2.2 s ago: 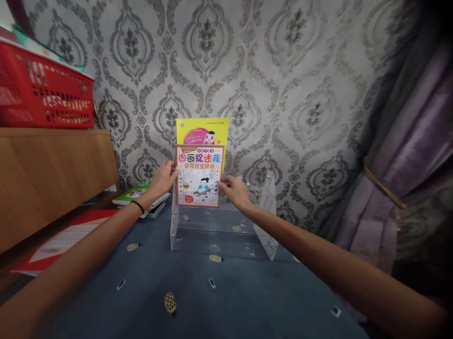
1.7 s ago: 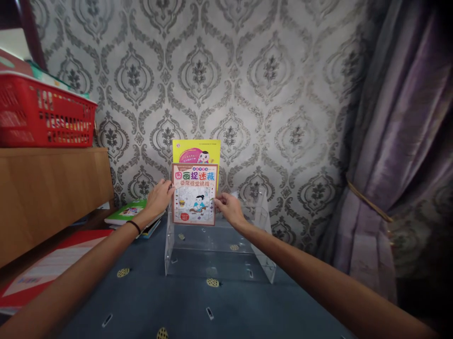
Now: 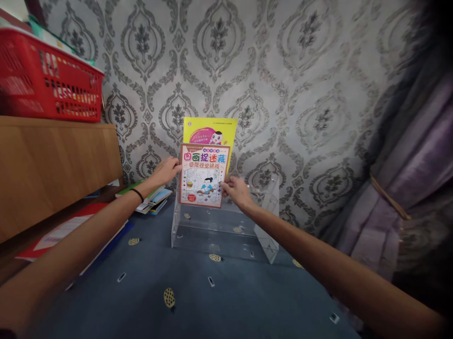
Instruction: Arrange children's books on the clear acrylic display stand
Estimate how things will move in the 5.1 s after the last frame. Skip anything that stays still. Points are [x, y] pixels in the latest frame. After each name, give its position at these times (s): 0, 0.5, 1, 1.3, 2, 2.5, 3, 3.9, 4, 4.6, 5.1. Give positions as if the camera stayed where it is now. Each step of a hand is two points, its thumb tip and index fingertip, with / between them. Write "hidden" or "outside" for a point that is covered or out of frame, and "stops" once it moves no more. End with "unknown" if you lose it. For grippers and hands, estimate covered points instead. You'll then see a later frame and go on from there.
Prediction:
left hand: [180, 166]/[176, 170] [181, 167]/[178, 170] [182, 168]/[180, 169] [182, 169]/[179, 169] [182, 167]/[179, 171] [182, 166]/[181, 171] [182, 165]/[181, 171] [183, 164]/[182, 171] [183, 164]/[182, 170] [182, 165]/[181, 169] [179, 177]/[179, 173]
right hand: [220, 183]/[223, 186] [221, 184]/[223, 186] [226, 184]/[227, 186] [227, 184]/[227, 186] [222, 183]/[226, 187] [220, 183]/[225, 186] [222, 184]/[226, 186] [224, 184]/[226, 184] [224, 184]/[226, 184] [228, 184]/[231, 184] [225, 192]/[225, 195]

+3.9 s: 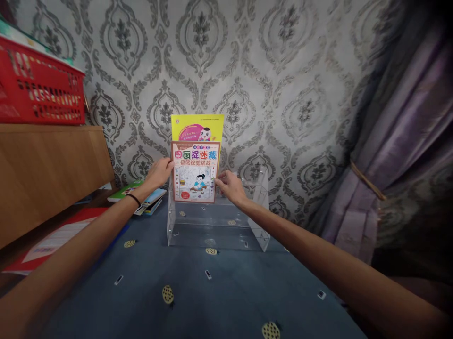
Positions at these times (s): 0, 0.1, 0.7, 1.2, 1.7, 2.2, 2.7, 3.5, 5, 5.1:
left hand: [173, 163]/[173, 169] [173, 162]/[173, 169] [172, 163]/[172, 168] [170, 176]/[170, 172] [172, 170]/[171, 166] [172, 167]/[172, 169] [172, 166]/[173, 171] [171, 167]/[173, 172] [123, 216]/[125, 212] [104, 223]/[102, 219]
right hand: [215, 180]/[217, 179] [215, 180]/[217, 179] [219, 179]/[221, 179] [215, 187]/[216, 190] [214, 177]/[217, 172] [212, 174]/[213, 175] [214, 176]/[214, 178] [215, 176]/[215, 180] stops

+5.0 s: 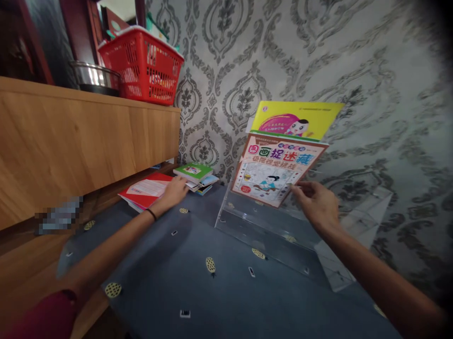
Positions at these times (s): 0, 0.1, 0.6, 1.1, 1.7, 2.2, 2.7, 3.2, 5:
red picture book: [147, 188] [147, 188] [153, 188] [155, 189] stops
left hand: [188, 187]/[189, 185] [173, 188]/[171, 184] [160, 199]/[157, 191] [154, 203]/[159, 194] [149, 218]/[156, 193] [150, 210]/[156, 194] [150, 210]/[155, 195] [148, 194]/[145, 203] [149, 206]/[149, 199]
right hand: [291, 186]/[293, 187] [292, 187]/[294, 187] [297, 195]/[301, 191] [265, 227]/[262, 222] [239, 254]/[234, 252] stops

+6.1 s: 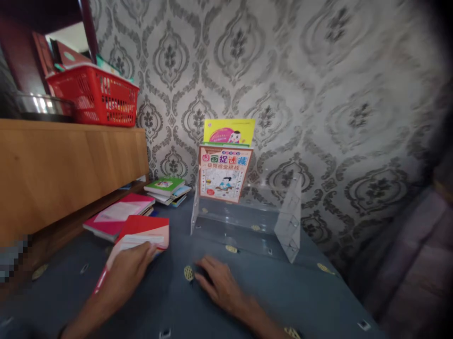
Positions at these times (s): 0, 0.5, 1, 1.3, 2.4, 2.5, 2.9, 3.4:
red picture book: [136, 245] [181, 288] [183, 286] [194, 284] [192, 280] [188, 279] stops
pink picture book: [119, 213] [119, 213] [119, 213] [119, 213] [119, 213] [119, 213] [124, 211] [123, 198]
left hand: [156, 247]/[151, 262] [200, 288]/[207, 282] [170, 247]/[177, 237] [160, 267]/[159, 270] [162, 260]/[169, 252] [149, 252]/[154, 244] [108, 237]/[114, 220] [105, 208]/[108, 204]
right hand: [198, 273]/[193, 268] [200, 265]/[197, 253] [200, 264]/[197, 251] [203, 254]/[197, 252] [196, 310]/[198, 271] [196, 318]/[197, 273] [188, 317]/[191, 274] [190, 317]/[191, 274]

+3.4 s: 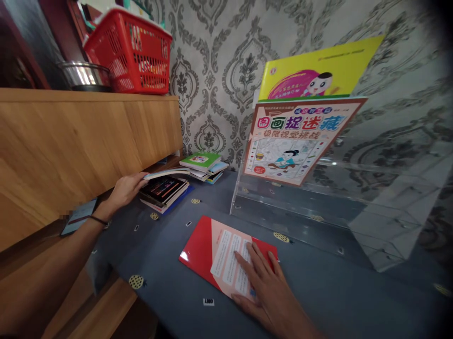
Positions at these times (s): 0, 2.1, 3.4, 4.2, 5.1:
red picture book: [228, 257] [233, 254] [233, 251] [247, 258] [237, 278]
pink picture book: [161, 172] [163, 189] stops
left hand: [147, 181]/[149, 178] [206, 258]/[216, 245] [217, 249]/[224, 250] [227, 216]/[227, 222] [219, 242]/[221, 237]
right hand: [233, 294]/[232, 254] [239, 281]/[234, 254] [293, 277]/[263, 271] [276, 282]/[260, 275] [258, 257]/[255, 261]

